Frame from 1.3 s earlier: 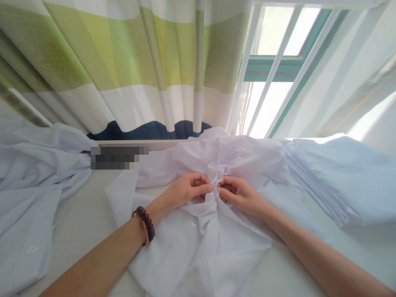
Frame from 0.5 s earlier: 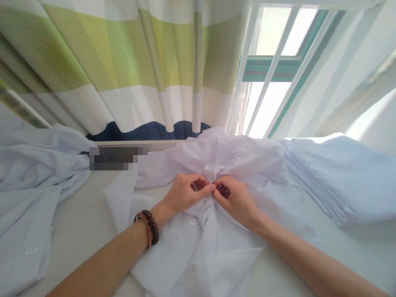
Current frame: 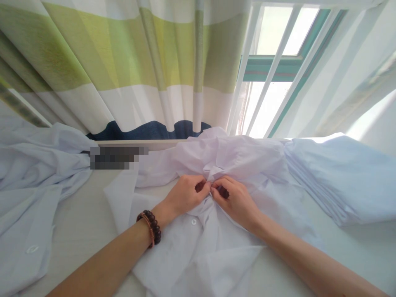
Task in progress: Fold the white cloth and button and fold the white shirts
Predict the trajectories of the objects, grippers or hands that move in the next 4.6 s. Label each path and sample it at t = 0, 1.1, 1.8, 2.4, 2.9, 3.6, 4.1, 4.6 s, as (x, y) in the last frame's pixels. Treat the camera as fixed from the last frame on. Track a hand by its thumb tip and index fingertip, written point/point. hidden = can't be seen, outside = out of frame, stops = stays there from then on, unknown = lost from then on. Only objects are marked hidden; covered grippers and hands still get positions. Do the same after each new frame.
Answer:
left hand: (210, 184)/(202, 195) (210, 187)/(207, 193) (210, 189)/(208, 193) (209, 190)/(205, 195) (208, 190)/(205, 194) (210, 190)/(205, 194) (200, 209)/(196, 202) (183, 205)/(182, 201)
right hand: (214, 189)/(212, 194) (215, 188)/(215, 192) (213, 192)/(215, 195) (213, 193)/(215, 195) (213, 192)/(215, 195) (217, 190)/(217, 197) (234, 220)/(241, 216) (241, 182)/(241, 191)

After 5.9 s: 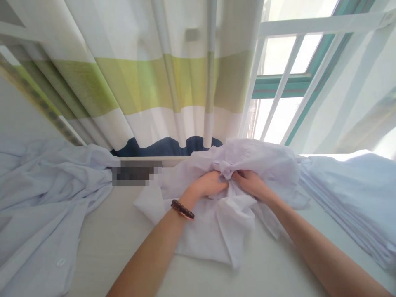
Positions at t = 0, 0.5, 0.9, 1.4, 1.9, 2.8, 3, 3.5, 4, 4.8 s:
white button-up shirt: (226, 190) (223, 210) (228, 213) (234, 217) (232, 224) (228, 225) (227, 221) (227, 219) (228, 223) (228, 222)
right hand: (232, 172)/(229, 176) (239, 210)/(250, 215) (252, 213)/(262, 216) (260, 229)/(272, 227) (240, 239)/(247, 237) (227, 232)/(233, 236) (226, 232)/(228, 234) (228, 230)/(227, 231) (230, 237)/(228, 239) (230, 237)/(230, 238)

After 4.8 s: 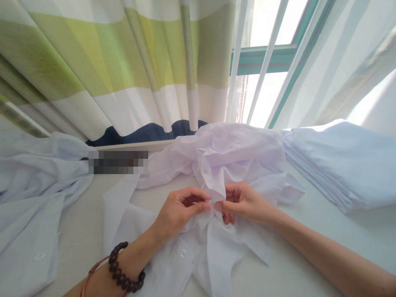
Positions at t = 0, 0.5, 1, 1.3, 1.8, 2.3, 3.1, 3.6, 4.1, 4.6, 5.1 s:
left hand: (212, 207)/(209, 201) (212, 207)/(211, 201) (212, 205)/(211, 204) (213, 205)/(212, 204) (213, 207)/(213, 206) (213, 207)/(213, 207) (212, 210)/(213, 213) (210, 205)/(209, 206) (207, 208)/(209, 205) (206, 207)/(209, 209) (207, 209)/(211, 211)
right hand: (214, 207)/(215, 209) (215, 210)/(221, 213) (218, 203)/(219, 205) (218, 208)/(219, 208) (217, 210)/(220, 211) (217, 208)/(219, 212) (215, 213)/(219, 217) (213, 205)/(217, 211) (212, 206)/(216, 212) (212, 205)/(218, 213) (216, 208)/(220, 218)

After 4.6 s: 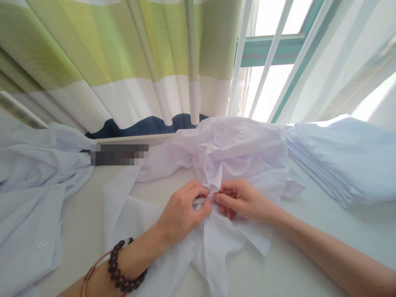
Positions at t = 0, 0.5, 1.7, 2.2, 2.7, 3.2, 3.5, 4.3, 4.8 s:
right hand: (213, 197)/(218, 206) (216, 201)/(220, 210) (216, 201)/(223, 210) (216, 204)/(220, 210) (216, 206)/(222, 211) (217, 206)/(222, 211) (217, 206)/(222, 211) (213, 205)/(219, 211) (215, 207)/(221, 209)

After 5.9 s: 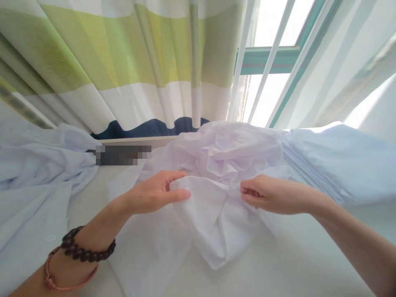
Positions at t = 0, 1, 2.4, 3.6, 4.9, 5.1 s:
white button-up shirt: (215, 188) (210, 175) (210, 184) (213, 194) (214, 185) (213, 188)
left hand: (192, 194)/(191, 195) (159, 159)/(147, 158) (172, 223)/(172, 222) (185, 168)/(181, 155) (215, 211)/(215, 214) (212, 205)/(212, 209)
right hand: (244, 199)/(262, 202) (257, 177)/(261, 184) (271, 186)/(263, 178) (224, 212)/(222, 209) (226, 178)/(226, 187) (228, 179)/(226, 182)

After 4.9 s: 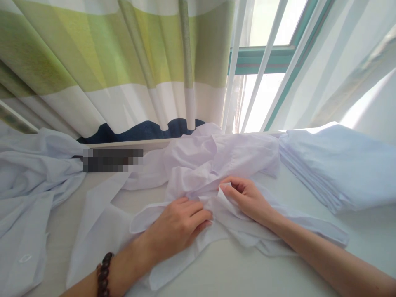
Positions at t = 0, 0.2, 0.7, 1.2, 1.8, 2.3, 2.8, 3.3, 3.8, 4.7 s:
white button-up shirt: (207, 194) (206, 197) (204, 199) (206, 198) (204, 204) (204, 205) (205, 207) (207, 211) (204, 212) (201, 220)
left hand: (208, 223)/(208, 226) (204, 216)/(204, 220) (196, 239)/(178, 249) (188, 230)/(194, 231) (180, 219)/(186, 217) (170, 253)/(186, 199) (192, 241)/(191, 245) (196, 215)/(205, 205) (190, 193)/(192, 183) (186, 194)/(187, 185)
right hand: (220, 186)/(220, 195) (221, 187)/(220, 189) (236, 237)/(232, 233) (248, 243)/(235, 224) (228, 211)/(230, 215) (224, 192)/(219, 173) (239, 234)/(223, 182) (222, 213)/(225, 202) (217, 243)/(233, 248) (221, 217)/(217, 210)

